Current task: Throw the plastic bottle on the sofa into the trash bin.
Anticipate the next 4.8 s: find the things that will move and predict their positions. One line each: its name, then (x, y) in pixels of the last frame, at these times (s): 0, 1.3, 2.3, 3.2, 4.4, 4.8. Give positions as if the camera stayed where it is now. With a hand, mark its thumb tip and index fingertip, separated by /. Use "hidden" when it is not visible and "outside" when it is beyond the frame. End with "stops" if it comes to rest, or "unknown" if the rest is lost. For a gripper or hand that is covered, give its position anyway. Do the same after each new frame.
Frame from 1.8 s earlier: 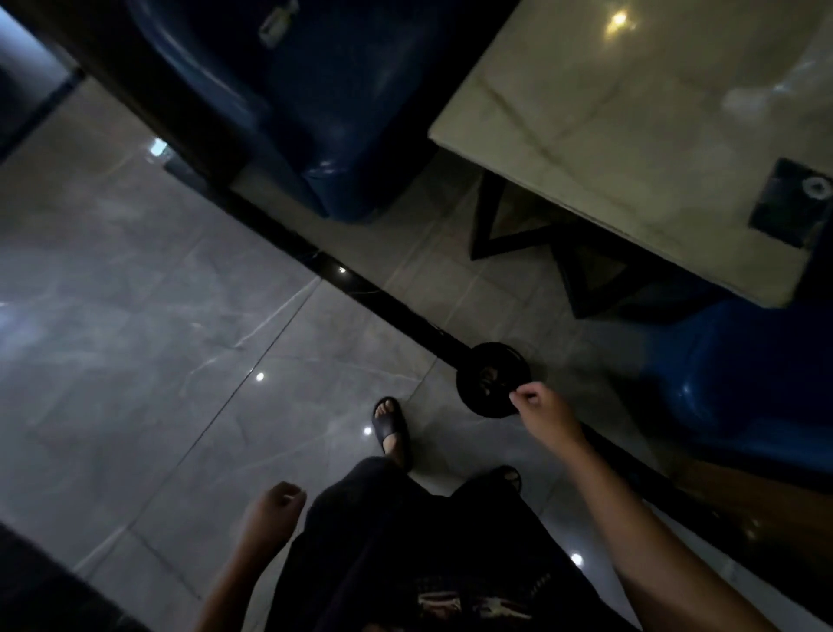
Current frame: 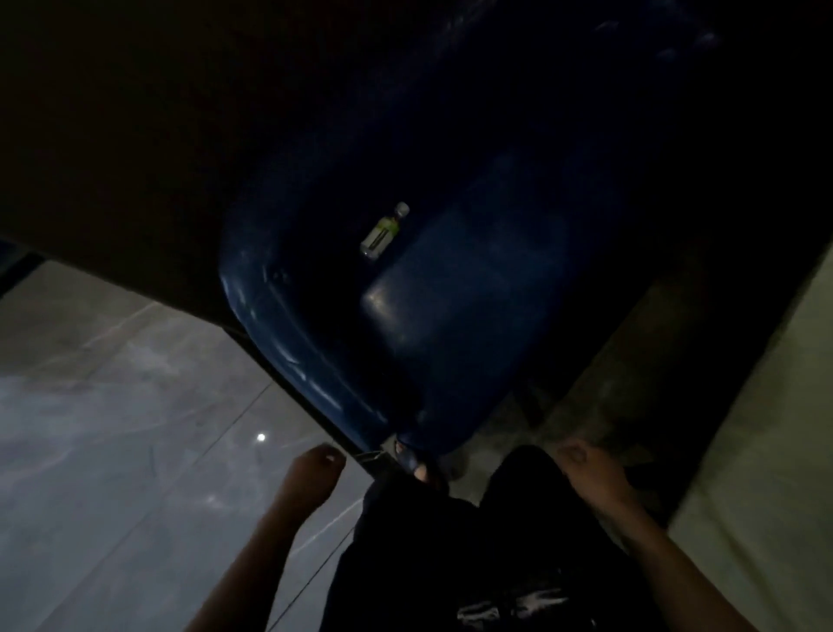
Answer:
clear plastic bottle with green label: (381, 236) (385, 230) (431, 279) (432, 304) (370, 416) (465, 413)
left hand: (340, 456)/(343, 460) (394, 247)/(373, 229) (442, 285)/(411, 272) (452, 310)/(423, 291) (392, 429)/(371, 407) (482, 434)/(465, 405)
right hand: (560, 453)/(559, 458) (454, 310)/(457, 268) (431, 255)/(433, 261) (444, 271)/(447, 284) (544, 406)/(551, 416) (603, 518)/(606, 536)

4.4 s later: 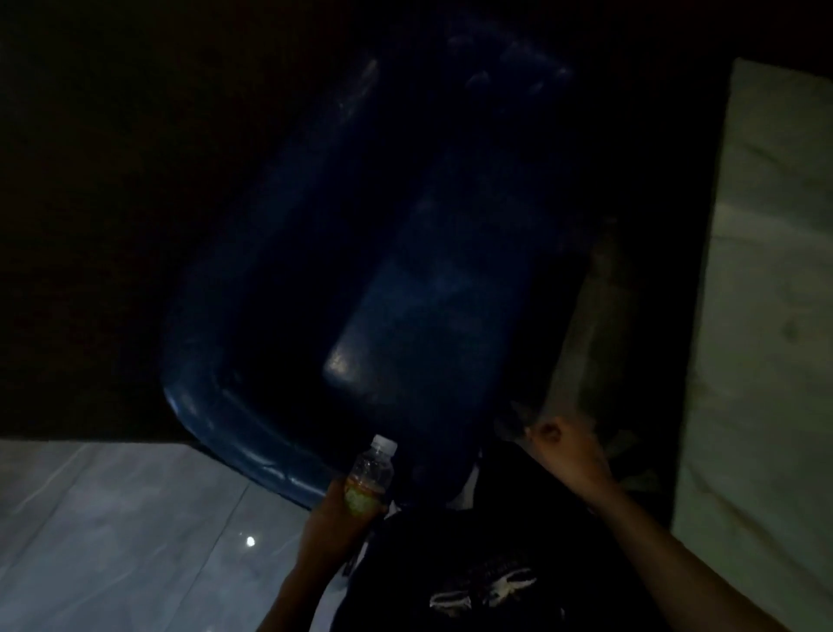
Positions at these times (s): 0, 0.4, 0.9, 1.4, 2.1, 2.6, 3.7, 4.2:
clear plastic bottle with green label: (362, 499) (456, 465) (499, 450) (533, 506) outside outside outside outside
left hand: (388, 506)/(360, 487) (477, 482)/(453, 456) (532, 457)/(501, 451) (544, 546)/(539, 511) outside outside outside outside
right hand: (527, 433)/(536, 440) (613, 527)/(622, 544) (719, 554)/(715, 568) outside outside outside outside outside

